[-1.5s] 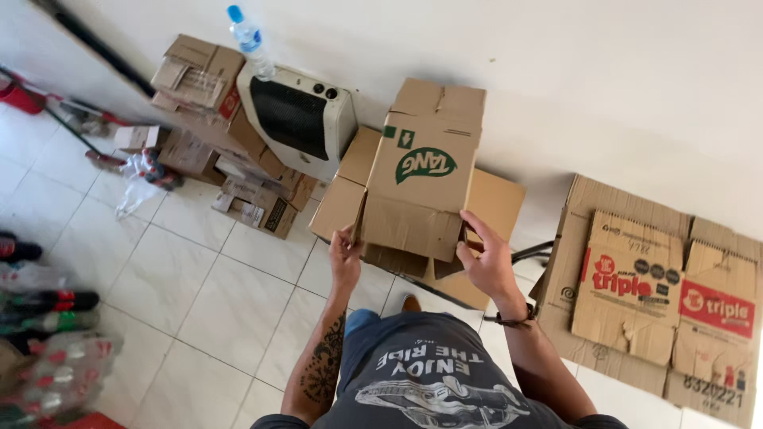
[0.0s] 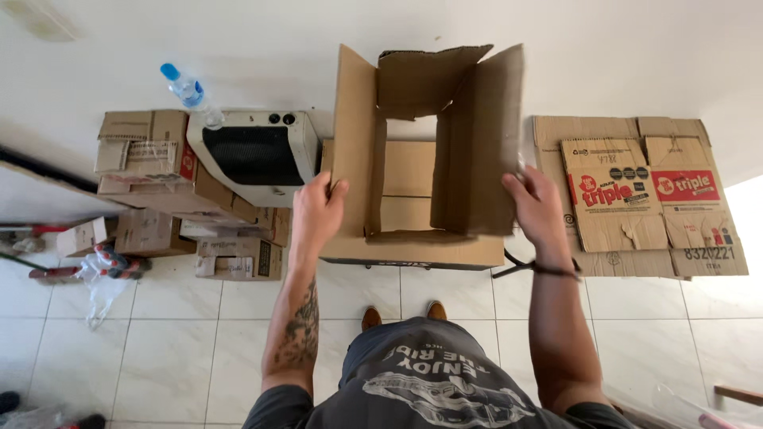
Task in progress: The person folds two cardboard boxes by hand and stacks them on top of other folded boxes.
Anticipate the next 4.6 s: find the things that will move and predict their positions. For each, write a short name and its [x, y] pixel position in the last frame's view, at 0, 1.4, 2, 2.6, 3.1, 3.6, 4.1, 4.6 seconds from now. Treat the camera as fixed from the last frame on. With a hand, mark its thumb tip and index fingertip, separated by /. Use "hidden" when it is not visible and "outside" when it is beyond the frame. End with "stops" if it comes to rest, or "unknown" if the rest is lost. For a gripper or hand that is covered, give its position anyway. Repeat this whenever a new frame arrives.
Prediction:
Tang cardboard box: [427, 155] [412, 163] [418, 164] [420, 164] [425, 160] [422, 163] [426, 170] [426, 178]
left hand: [347, 185]/[333, 202] [356, 178]/[363, 162] [398, 179]/[393, 154] [386, 191]/[388, 142] [415, 199]/[399, 143] [428, 189]/[424, 158] [410, 144]/[410, 103] [422, 106]/[445, 86]
right hand: [507, 178]/[509, 182] [440, 200]/[474, 174] [432, 197]/[461, 177] [435, 108]/[437, 88] [407, 124]/[438, 72] [419, 123]/[441, 75] [427, 120]/[444, 108] [441, 111]/[445, 109]

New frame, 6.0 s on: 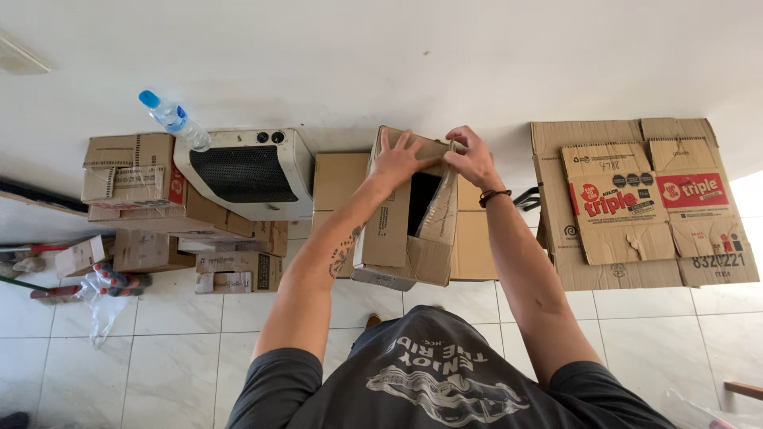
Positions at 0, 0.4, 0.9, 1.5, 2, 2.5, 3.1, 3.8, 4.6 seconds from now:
Tang cardboard box: [410, 209] [407, 207] [399, 223] [426, 172] [416, 206] [427, 185] [410, 204] [409, 213] [416, 221]
left hand: [410, 166]/[435, 162] [406, 158]/[411, 147] [354, 157]/[352, 165] [349, 163]/[348, 128] [343, 238]/[347, 188] [352, 200]/[359, 178] [331, 211]/[329, 200] [332, 208]/[328, 204] [347, 257]/[334, 239]
right hand: [447, 155]/[447, 135] [423, 147]/[446, 128] [445, 167]/[434, 188] [532, 166]/[481, 141] [442, 261]/[466, 192] [393, 288]/[406, 245] [496, 206]/[507, 202] [475, 235]/[489, 216] [493, 216]/[532, 184]

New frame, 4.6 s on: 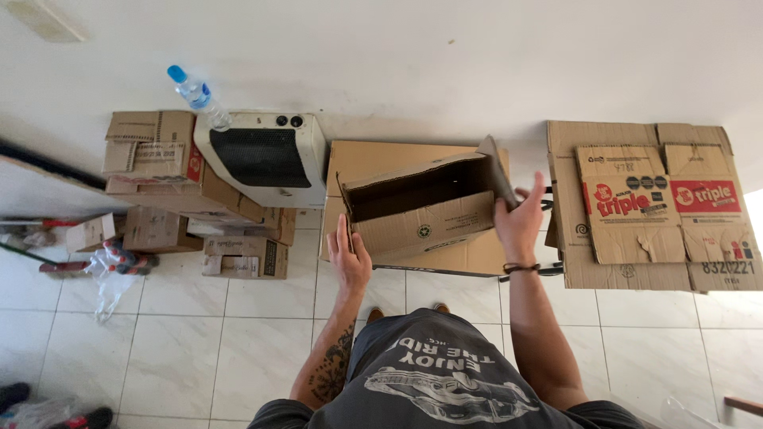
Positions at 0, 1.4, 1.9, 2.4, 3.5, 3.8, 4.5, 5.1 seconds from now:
Tang cardboard box: [423, 203] [413, 187] [414, 192] [420, 190] [422, 193] [422, 197] stops
left hand: [353, 234]/[342, 215] [385, 211]/[386, 185] [377, 220]/[384, 183] [416, 221]/[397, 188] [415, 188]/[415, 177] [417, 160]/[426, 99] [410, 150]/[416, 150] [423, 141]/[419, 141]
right hand: [500, 203]/[540, 173] [448, 255]/[444, 241] [440, 240]/[452, 245] [435, 225]/[451, 217] [429, 189]/[444, 154] [431, 166]/[446, 150] [459, 158]/[461, 146] [468, 155]/[464, 152]

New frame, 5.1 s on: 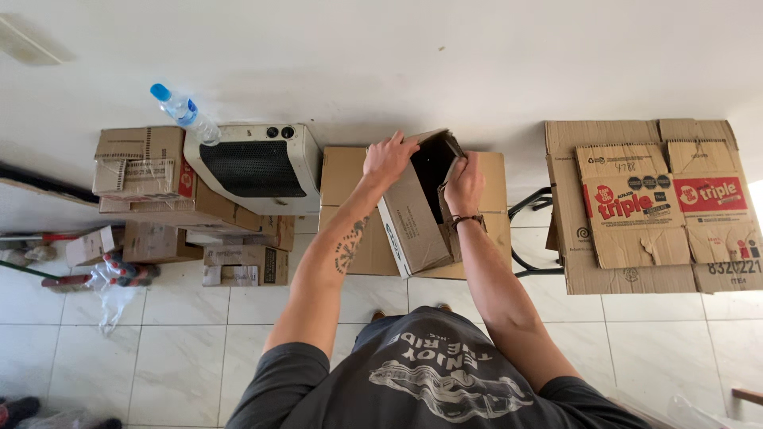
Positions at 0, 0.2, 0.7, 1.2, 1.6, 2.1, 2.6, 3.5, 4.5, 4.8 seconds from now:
Tang cardboard box: [422, 203] [421, 205] [421, 204] [421, 203] [422, 204] [421, 206] [421, 209] [417, 205] [395, 189] [347, 239]
left hand: [417, 145]/[413, 145] [415, 154]/[412, 145] [417, 157]/[416, 150] [411, 160]/[439, 131] [422, 179]/[428, 164] [412, 181]/[424, 173] [402, 184]/[366, 165] [377, 212]/[394, 221] [355, 260]/[366, 234] [288, 308]/[320, 277]
right hand: [463, 158]/[460, 155] [467, 158]/[462, 153] [475, 163]/[473, 157] [455, 166]/[447, 162] [447, 166]/[445, 133] [423, 165]/[439, 147] [426, 160]/[453, 138] [459, 236]/[464, 214] [490, 168]/[489, 136] [425, 189]/[407, 152]

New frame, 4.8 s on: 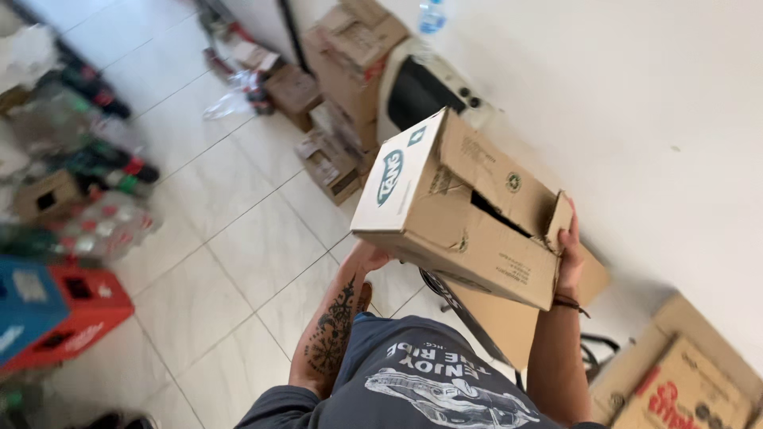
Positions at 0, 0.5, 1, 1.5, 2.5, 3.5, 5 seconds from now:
Tang cardboard box: [459, 209] [376, 212] [329, 158] [338, 118] [339, 157] [354, 166] [358, 163]
left hand: [372, 211]/[408, 216] [276, 237]/[294, 235] [217, 159]/[226, 153] [231, 64]/[245, 66] [273, 70]/[286, 74] [298, 116]/[309, 110] [262, 93]/[269, 102]
right hand: [560, 231]/[570, 195] [434, 169]/[424, 179] [362, 114]/[351, 124] [354, 73]/[359, 73] [339, 137]/[353, 137] [354, 164]/[364, 161] [254, 123]/[268, 114]

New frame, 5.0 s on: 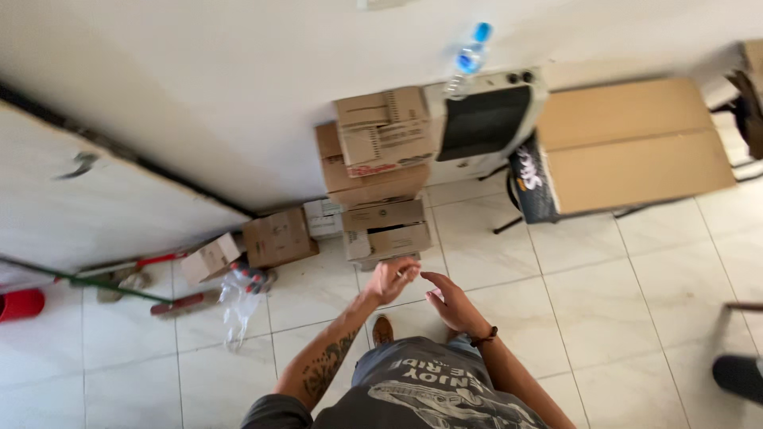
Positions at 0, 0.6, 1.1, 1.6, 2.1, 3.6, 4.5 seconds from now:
cardboard box with red Triple logo: hidden outside outside outside outside outside [745, 106]
left hand: [418, 267]/[420, 266] [635, 284]/[628, 290] [749, 256]/[734, 265] outside outside outside [667, 177]/[668, 164]
right hand: [426, 294]/[419, 275] [616, 311]/[618, 289] [752, 298]/[756, 281] outside outside outside outside

